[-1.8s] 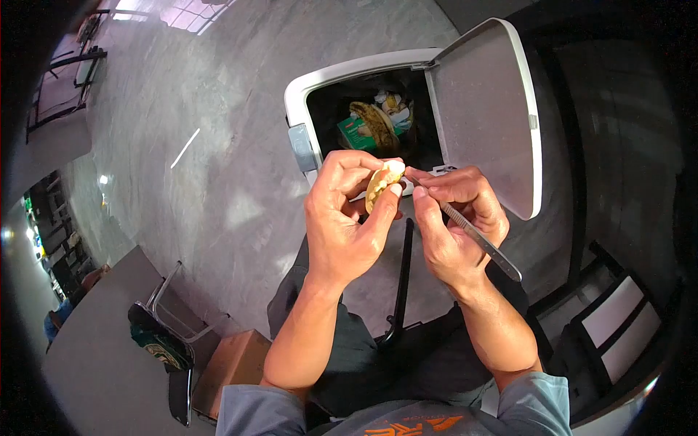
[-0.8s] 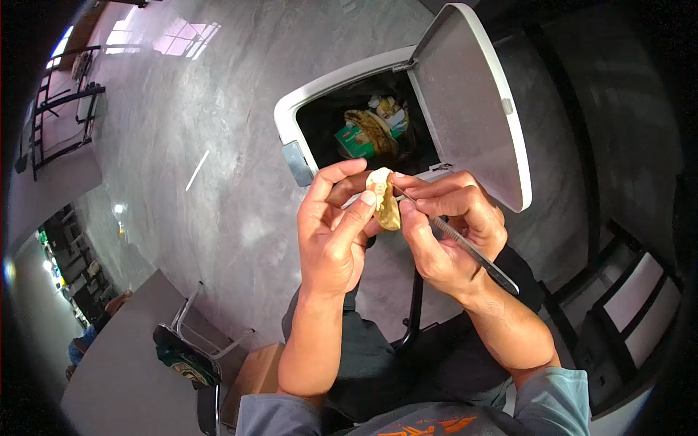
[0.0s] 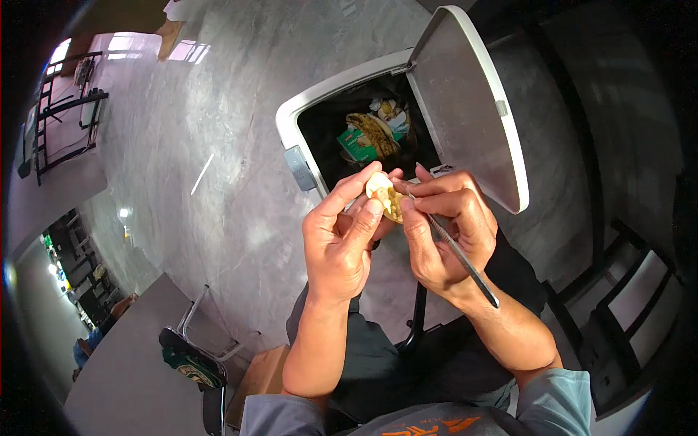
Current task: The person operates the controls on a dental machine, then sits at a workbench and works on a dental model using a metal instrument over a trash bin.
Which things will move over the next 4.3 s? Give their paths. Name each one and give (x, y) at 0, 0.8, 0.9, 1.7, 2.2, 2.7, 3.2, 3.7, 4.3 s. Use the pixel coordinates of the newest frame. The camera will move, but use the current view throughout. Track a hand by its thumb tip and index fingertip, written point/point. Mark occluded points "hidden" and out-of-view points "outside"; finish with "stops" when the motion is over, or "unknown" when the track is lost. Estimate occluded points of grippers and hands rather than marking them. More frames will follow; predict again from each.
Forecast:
metal scalpel: (453, 245) (447, 257) (446, 257) (444, 257) (446, 256) (446, 256) (446, 256) (450, 245) (451, 245)
right hand: (406, 204)/(416, 206) (401, 217)/(417, 226) (400, 218)/(416, 228) (398, 224)/(408, 228) (398, 224)/(413, 230) (398, 223)/(414, 230) (395, 227)/(413, 232) (401, 216)/(417, 220) (398, 216)/(412, 217)

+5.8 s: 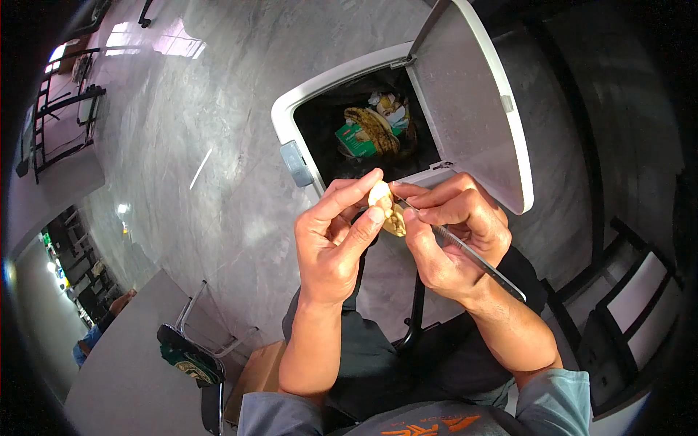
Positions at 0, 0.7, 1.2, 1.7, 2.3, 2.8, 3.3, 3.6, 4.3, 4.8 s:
left hand: (381, 215)/(375, 176) (375, 214)/(369, 177) (375, 213)/(369, 177) (375, 213)/(369, 177) (375, 213)/(369, 176) (375, 208)/(371, 172) (369, 208)/(364, 172) (372, 210)/(364, 183) (376, 214)/(363, 195) (376, 211)/(364, 188)
right hand: (408, 212)/(422, 218) (402, 221)/(409, 222) (402, 223)/(407, 222) (403, 222)/(407, 223) (400, 215)/(415, 220) (402, 214)/(415, 220) (403, 217)/(419, 222) (401, 223)/(414, 227) (399, 222)/(415, 227) (404, 218)/(420, 221)

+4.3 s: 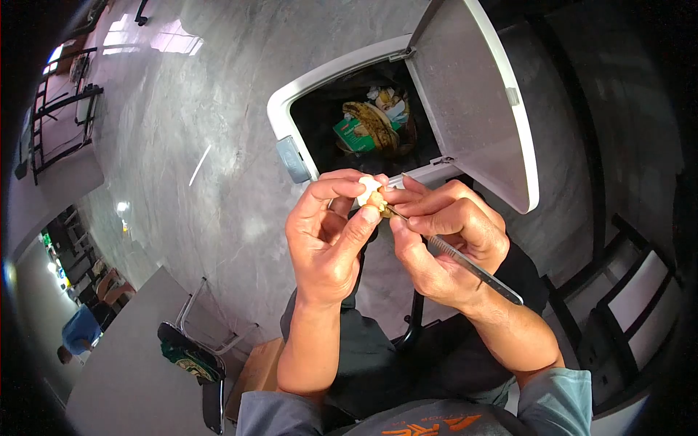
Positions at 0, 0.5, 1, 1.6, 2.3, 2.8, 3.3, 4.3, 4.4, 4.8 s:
metal scalpel: (454, 253) (459, 247) (459, 248) (453, 230) (451, 237) (454, 241) (455, 238) (448, 234) (447, 235) (445, 242)
left hand: (374, 212)/(361, 192) (373, 209)/(361, 185) (370, 207)/(361, 179) (373, 211)/(364, 181) (370, 208)/(361, 180) (373, 207)/(363, 177) (372, 203)/(364, 162) (355, 192)/(354, 155) (354, 193)/(353, 154) (369, 203)/(357, 161)
right hand: (398, 221)/(415, 226) (403, 217)/(420, 220) (401, 216)/(420, 219) (404, 201)/(419, 205) (401, 207)/(414, 209) (400, 208)/(413, 210) (404, 205)/(418, 209) (400, 200)/(408, 199) (398, 202)/(407, 200) (397, 210)/(404, 207)

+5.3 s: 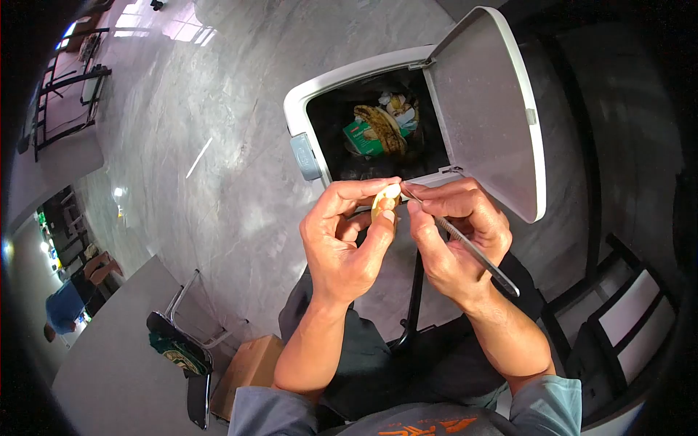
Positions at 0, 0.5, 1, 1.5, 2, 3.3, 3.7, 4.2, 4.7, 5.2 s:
yellowish dental model: (385, 199) (385, 199) (375, 205) (372, 205) hidden (365, 205) (365, 205) (386, 198) (380, 192) (385, 196)
metal scalpel: (459, 238) (461, 249) (454, 249) (452, 247) (451, 245) (455, 249) (457, 247) (459, 247) (435, 272) (461, 240)
left hand: (388, 209)/(385, 185) (388, 207)/(386, 181) (384, 214)/(372, 176) (383, 214)/(371, 178) unknown
right hand: (415, 210)/(426, 209) (415, 217)/(425, 217) (409, 222)/(419, 221) (407, 222)/(416, 221) (406, 221)/(415, 220) (409, 221)/(415, 221) (409, 221)/(418, 219) (411, 218)/(422, 217) (394, 238)/(398, 234) (414, 215)/(423, 213)

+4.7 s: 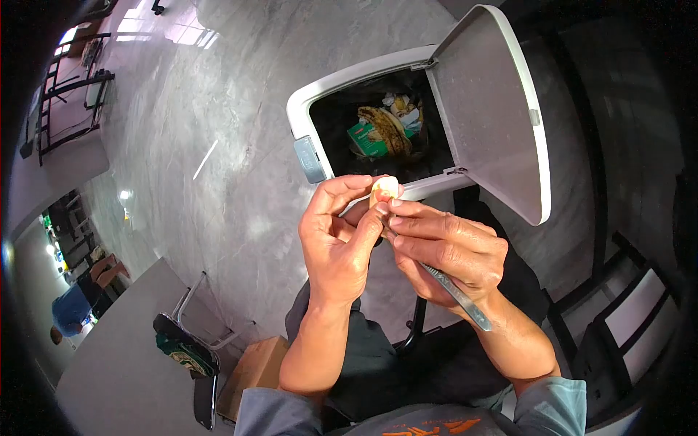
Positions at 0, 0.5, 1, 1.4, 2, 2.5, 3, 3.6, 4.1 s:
yellowish dental model: (383, 195) (388, 199) (390, 201) (388, 200) (387, 201) (379, 200) (369, 204) stops
metal scalpel: (438, 276) (465, 244) (463, 247) (462, 245) (463, 244) (463, 243) (452, 250) stops
left hand: (377, 206)/(369, 180) (388, 209)/(379, 177) (393, 213)/(384, 185) (391, 214)/(383, 186) (389, 213)/(380, 185) (382, 205)/(380, 179) stops
right hand: (398, 242)/(401, 238) (417, 219)/(426, 216) (415, 218)/(423, 218) (412, 220)/(420, 217) (410, 219)/(419, 216) (413, 218)/(422, 215) (405, 228)/(410, 219) (405, 224)/(410, 218) (410, 225)/(411, 218)

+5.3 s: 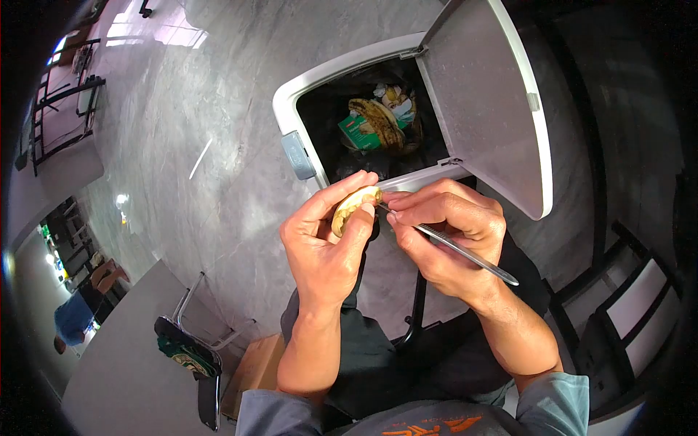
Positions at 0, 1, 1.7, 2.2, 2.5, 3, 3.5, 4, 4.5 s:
metal scalpel: (448, 243) (446, 240) (437, 263) (449, 250) (447, 254) (445, 252) (446, 255) (445, 255) (450, 249)
left hand: (369, 203)/(362, 175) (368, 206)/(360, 175) (368, 203)/(362, 178) (368, 209)/(356, 189) (368, 214)/(354, 195) (370, 214)/(355, 198) (372, 213)/(354, 200) (373, 214)/(355, 201) (369, 210)/(355, 192)

